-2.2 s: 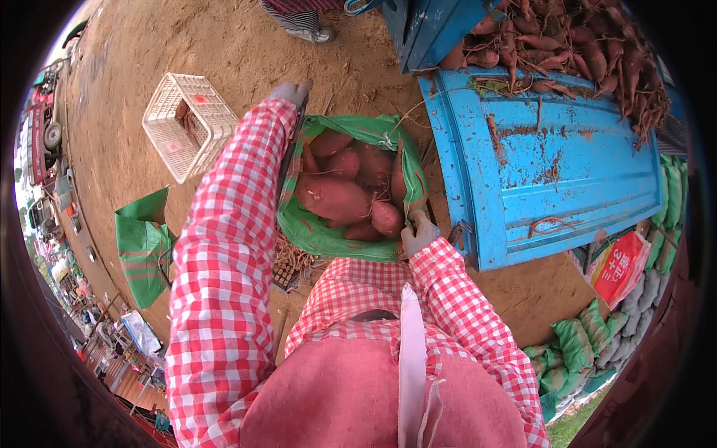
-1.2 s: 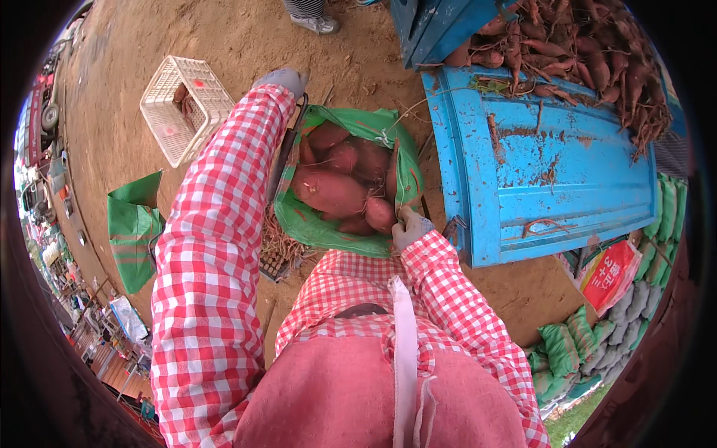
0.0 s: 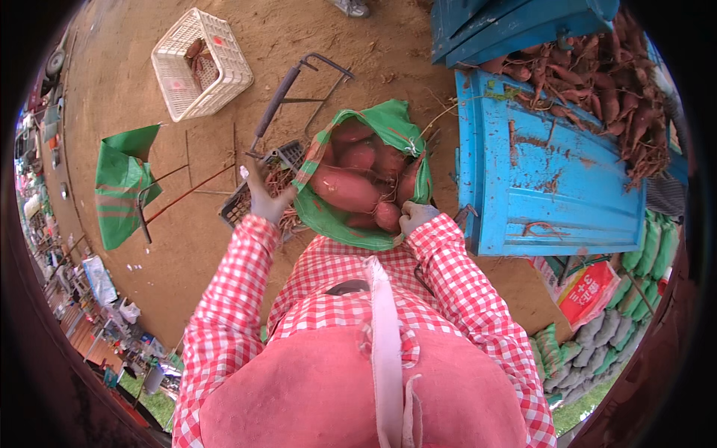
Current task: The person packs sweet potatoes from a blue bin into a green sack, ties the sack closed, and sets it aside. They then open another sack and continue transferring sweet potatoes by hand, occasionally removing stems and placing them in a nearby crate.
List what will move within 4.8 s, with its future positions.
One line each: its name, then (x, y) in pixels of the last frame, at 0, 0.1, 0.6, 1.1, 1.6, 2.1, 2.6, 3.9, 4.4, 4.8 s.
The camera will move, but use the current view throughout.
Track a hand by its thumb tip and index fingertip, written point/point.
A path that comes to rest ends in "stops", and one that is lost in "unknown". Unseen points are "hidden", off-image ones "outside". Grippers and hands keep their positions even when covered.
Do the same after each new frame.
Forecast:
green woven sack of sweet potatoes: (361, 177) (363, 175) (367, 167) (377, 168) (376, 167) (381, 165) (367, 176) (336, 196) (352, 197) (355, 189)
left hand: (289, 175)/(260, 152) (307, 193)/(282, 171) (308, 206)/(309, 200) (318, 208)/(317, 203) (358, 235)/(360, 224) (350, 222)/(338, 210) (328, 220)/(337, 218) (296, 231)/(292, 237) (319, 226)/(322, 236) (315, 217)/(319, 217)
right hand: (407, 216)/(406, 213) (408, 216)/(407, 213) (430, 134)/(427, 124) (478, 132)/(476, 110) (430, 140)/(436, 131) (437, 134)/(441, 126) (395, 169)/(408, 164) (341, 234)/(347, 225) (379, 219)/(382, 210) (374, 215)/(381, 212)

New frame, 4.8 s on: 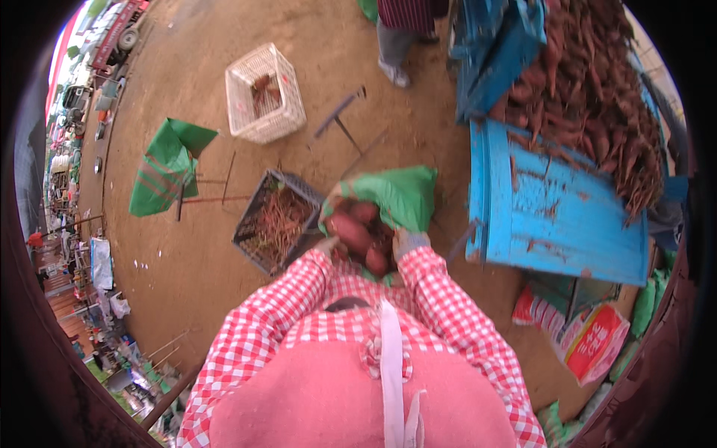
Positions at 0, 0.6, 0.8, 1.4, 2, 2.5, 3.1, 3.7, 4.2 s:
green woven sack of sweet potatoes: (379, 217) (371, 214) (370, 213) (374, 239) (341, 274) (348, 292) (347, 268) (346, 272) (347, 275)
left hand: (337, 242)/(340, 244) (345, 235)/(351, 236) (349, 230)/(356, 231) (337, 261)/(343, 261) (304, 302)/(307, 298) (297, 305)/(299, 307) (294, 281)/(295, 288) (296, 292)/(301, 298) (314, 296)/(315, 295)
right hand: (393, 235)/(399, 235) (391, 221)/(399, 219) (394, 219)/(403, 217) (408, 263)/(412, 261) (367, 324)/(372, 322) (373, 344)/(374, 339) (382, 294)/(387, 290) (389, 280)/(395, 279) (372, 305)/(370, 306)

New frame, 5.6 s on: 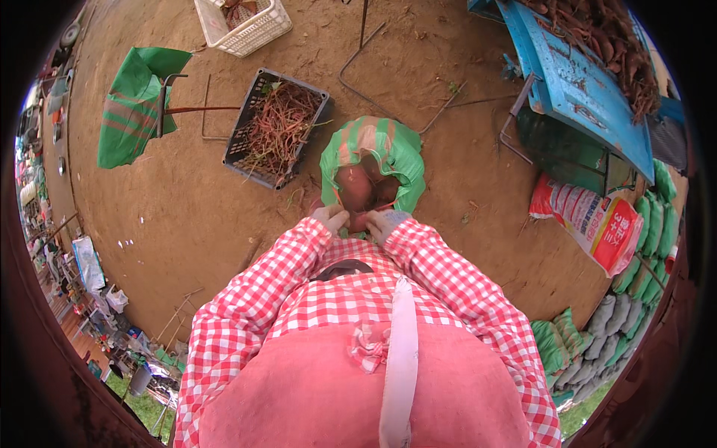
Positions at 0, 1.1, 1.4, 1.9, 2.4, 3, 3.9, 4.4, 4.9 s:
green woven sack of sweet potatoes: (372, 174) (373, 168) (386, 155) (381, 156) (379, 156) (383, 152) (392, 156) (389, 160) (393, 153)
left hand: (346, 214)/(347, 221) (367, 230)/(369, 231) (400, 221)/(405, 184) (395, 209)/(398, 197) (385, 212)/(389, 201) (385, 212)/(387, 204) (374, 209)/(381, 173) (375, 207)/(378, 202) (368, 171)/(370, 178)
right hand: (370, 224)/(373, 221) (395, 195)/(397, 198) (402, 217)/(403, 217) (408, 208)/(399, 188) (393, 208)/(391, 188) (378, 193)/(375, 196) (384, 191)/(382, 199) (411, 204)/(416, 198) (412, 179)/(405, 171)

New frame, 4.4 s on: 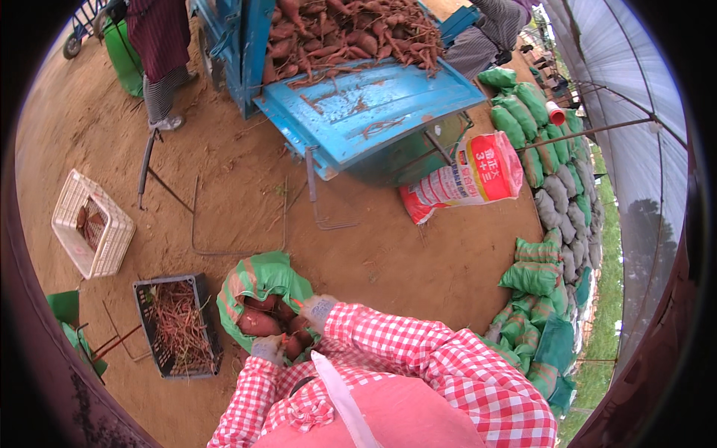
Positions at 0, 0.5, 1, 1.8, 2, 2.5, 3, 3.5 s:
tapered red sweet potato: hidden hidden hidden hidden hidden (293, 307) (282, 303) (313, 304)
left hand: (285, 345)/(285, 339) (257, 325)/(264, 328) (274, 358)/(278, 363) (299, 333)/(289, 306) (282, 334)/(278, 319) (253, 315)/(230, 299) (249, 324)/(236, 308) (267, 319)/(264, 304)
right hand: (306, 325)/(306, 316) (289, 308)/(280, 307) (319, 348)/(317, 347) (312, 340)/(308, 338) (300, 316)/(300, 310) (285, 314)/(283, 297) (288, 308)/(281, 287) (323, 318)/(332, 306)

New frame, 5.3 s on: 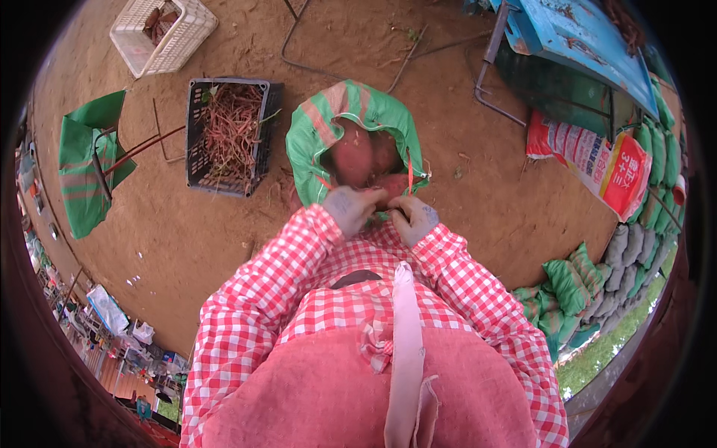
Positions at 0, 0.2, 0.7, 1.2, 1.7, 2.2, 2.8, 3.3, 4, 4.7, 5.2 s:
left hand: (373, 202)/(381, 183) (376, 185)/(382, 164) (376, 191)/(381, 163) (348, 194)/(352, 186) (356, 171)/(363, 172) (375, 189)/(364, 138) (371, 179)/(361, 137) (350, 182)/(361, 160) (348, 178)/(358, 160) (353, 180)/(357, 177) (360, 183)/(364, 174)
right hand: (394, 210)/(392, 203) (395, 203)/(394, 189) (346, 202)/(345, 190) (372, 194)/(373, 179) (374, 214)/(376, 209) (366, 193)/(365, 186) (371, 172)/(366, 164) (380, 171)/(381, 169) (375, 161)/(376, 162) (365, 196)/(362, 187) (357, 161)/(361, 164)

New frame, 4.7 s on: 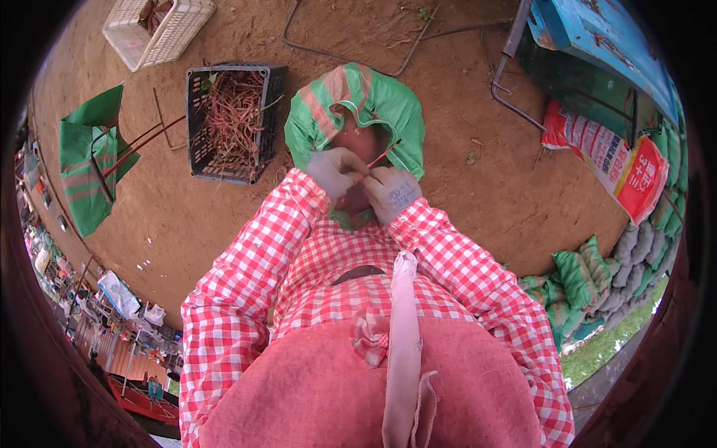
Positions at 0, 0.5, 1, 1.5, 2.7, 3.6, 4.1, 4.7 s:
left hand: (357, 175)/(361, 171) (363, 179)/(368, 171) (364, 185)/(367, 176) (359, 185)/(359, 179) (365, 202)/(363, 197) (355, 205)/(350, 201) (360, 204)/(358, 203) (359, 206)/(361, 207)
right hand: (369, 192)/(367, 182) (361, 154)/(366, 156) (365, 160)/(364, 158) (383, 158)/(378, 155) (388, 194)/(394, 192) (381, 198)/(385, 194) (378, 190)/(377, 188) (374, 192)/(371, 203)

